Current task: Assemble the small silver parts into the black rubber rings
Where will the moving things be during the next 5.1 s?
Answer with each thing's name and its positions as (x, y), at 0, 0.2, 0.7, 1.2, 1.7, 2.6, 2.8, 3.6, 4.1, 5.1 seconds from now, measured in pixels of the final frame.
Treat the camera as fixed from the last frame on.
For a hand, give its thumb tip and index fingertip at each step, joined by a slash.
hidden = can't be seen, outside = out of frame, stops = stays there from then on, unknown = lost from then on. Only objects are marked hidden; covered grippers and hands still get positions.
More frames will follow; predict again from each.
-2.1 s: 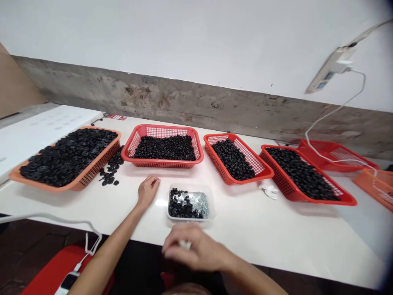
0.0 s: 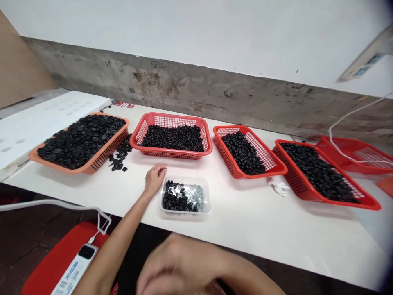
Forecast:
black rubber ring: hidden hidden hidden (181, 192) (178, 193) (186, 203) (187, 203) (191, 198) (192, 199) (191, 203)
small silver metal part: hidden hidden hidden hidden hidden (191, 197) (193, 198) (193, 198) (200, 193) (194, 204)
left hand: (165, 170)/(167, 170) (165, 170)/(167, 170) (165, 169)/(167, 170) (179, 193)/(183, 189) (177, 195)/(179, 192) (185, 206)/(188, 204) (187, 206)/(189, 204) (188, 202)/(194, 198) (193, 200)/(196, 199) (191, 205)/(192, 199)
right hand: outside/(142, 292) (187, 189)/(182, 191) (188, 195)/(183, 199) (184, 191)/(182, 197) (197, 187)/(192, 188) (194, 196)/(190, 200) (195, 196)/(192, 201) (195, 198)/(191, 201) (203, 195)/(199, 197) (198, 206)/(195, 212)

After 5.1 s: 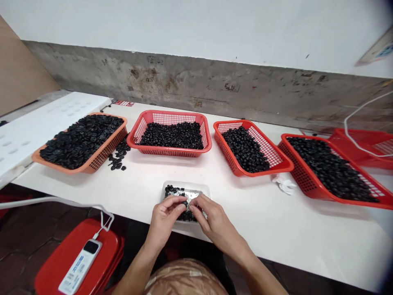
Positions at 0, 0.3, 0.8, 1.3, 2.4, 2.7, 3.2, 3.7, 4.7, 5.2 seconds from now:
black rubber ring: (186, 203) (186, 209) (183, 206) (178, 201) (183, 203) (184, 209) (187, 209) stops
small silver metal part: (189, 204) (188, 208) (183, 206) (178, 201) hidden hidden hidden hidden hidden hidden
left hand: (185, 205)/(187, 199) (186, 211)/(189, 206) (182, 206)/(183, 199) (176, 201)/(176, 196) (184, 205)/(185, 203) (185, 209)/(188, 208) (187, 210)/(189, 206) (187, 208)/(188, 196) (189, 204)/(194, 203) (190, 207)/(194, 205)
right hand: (193, 206)/(190, 212) (189, 207)/(190, 211) (182, 205)/(183, 202) (186, 195)/(185, 197) (188, 206)/(183, 202) (189, 209)/(179, 207) (193, 208)/(185, 207) (194, 205)/(185, 203) (187, 209)/(184, 196) (187, 209)/(183, 196)

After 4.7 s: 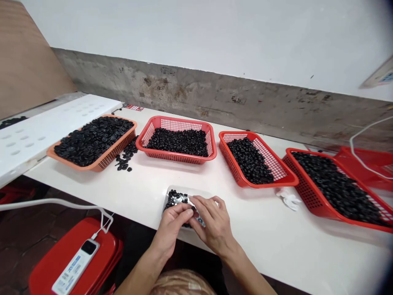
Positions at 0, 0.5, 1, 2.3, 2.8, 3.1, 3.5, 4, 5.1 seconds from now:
left hand: (194, 209)/(199, 209) (194, 212)/(198, 210) (192, 214)/(195, 210) (168, 198)/(170, 194) (159, 191)/(160, 189) stops
right hand: (191, 214)/(189, 200) (191, 213)/(189, 200) (188, 217)/(186, 203) (212, 165)/(210, 165) (179, 132)/(181, 130) (177, 135)/(179, 130) (185, 141)/(188, 142) (251, 182)/(248, 181) (181, 213)/(175, 211)

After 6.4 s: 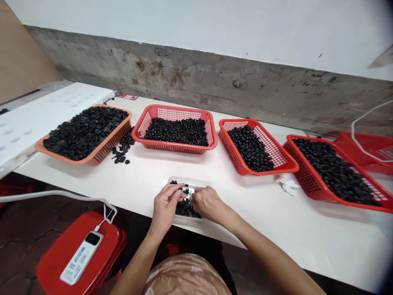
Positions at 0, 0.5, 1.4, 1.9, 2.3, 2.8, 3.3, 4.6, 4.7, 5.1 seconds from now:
black rubber ring: (184, 188) (185, 190) (193, 191) hidden hidden hidden hidden hidden hidden hidden
small silver metal part: hidden hidden (196, 189) (199, 191) (205, 192) (200, 193) (201, 193) (203, 200) (203, 196) (201, 195)
left hand: (181, 189)/(186, 185) (183, 191)/(187, 186) (193, 192)/(195, 190) (193, 193)/(198, 196) (196, 194)/(200, 195) (196, 195)/(203, 191) (196, 193)/(202, 194) (194, 190)/(196, 202) (196, 191)/(196, 203) (197, 194)/(201, 203)
right hand: (195, 200)/(195, 203) (192, 199)/(192, 198) (199, 188)/(193, 189) (203, 192)/(197, 192) (209, 192)/(203, 191) (204, 192)/(200, 195) (206, 195)/(201, 194) (206, 201)/(204, 202) (205, 199)/(203, 198) (204, 196)/(203, 198)

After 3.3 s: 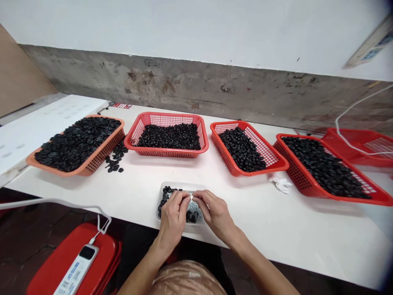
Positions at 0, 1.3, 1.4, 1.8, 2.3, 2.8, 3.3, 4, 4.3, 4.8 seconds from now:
black rubber ring: hidden hidden hidden hidden (194, 201) (193, 211) hidden hidden hidden hidden
left hand: (187, 197)/(193, 198) (185, 195)/(187, 206) (186, 196)/(188, 208) (188, 198)/(192, 207) (193, 203)/(199, 197) (192, 213)/(196, 197) (151, 192)/(152, 191) (155, 194)/(157, 194) stops
right hand: (196, 199)/(191, 198) (197, 205)/(195, 206) (196, 202)/(194, 202) (195, 200)/(194, 202) (204, 201)/(203, 205) (194, 211)/(195, 209) (215, 209)/(216, 210) (209, 213)/(211, 219) stops

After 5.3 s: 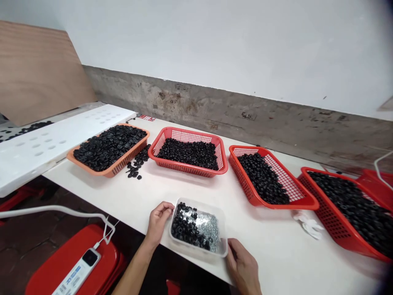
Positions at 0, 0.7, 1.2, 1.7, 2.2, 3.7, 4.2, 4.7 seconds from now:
black rubber ring: hidden hidden hidden hidden hidden (197, 216) (202, 220) (207, 220)
left hand: (171, 209)/(173, 209) (171, 208)/(174, 208) (171, 208)/(174, 208) (172, 209)/(175, 209) (173, 210)/(176, 210) (194, 220)/(198, 219) (203, 221)/(202, 222) (209, 222)/(210, 223)
right hand: (224, 243)/(225, 250) (224, 243)/(225, 250) (226, 242)/(224, 248) (228, 240)/(225, 247) (228, 232)/(223, 240) (200, 215)/(196, 205) (207, 221)/(205, 209) (213, 222)/(205, 217)

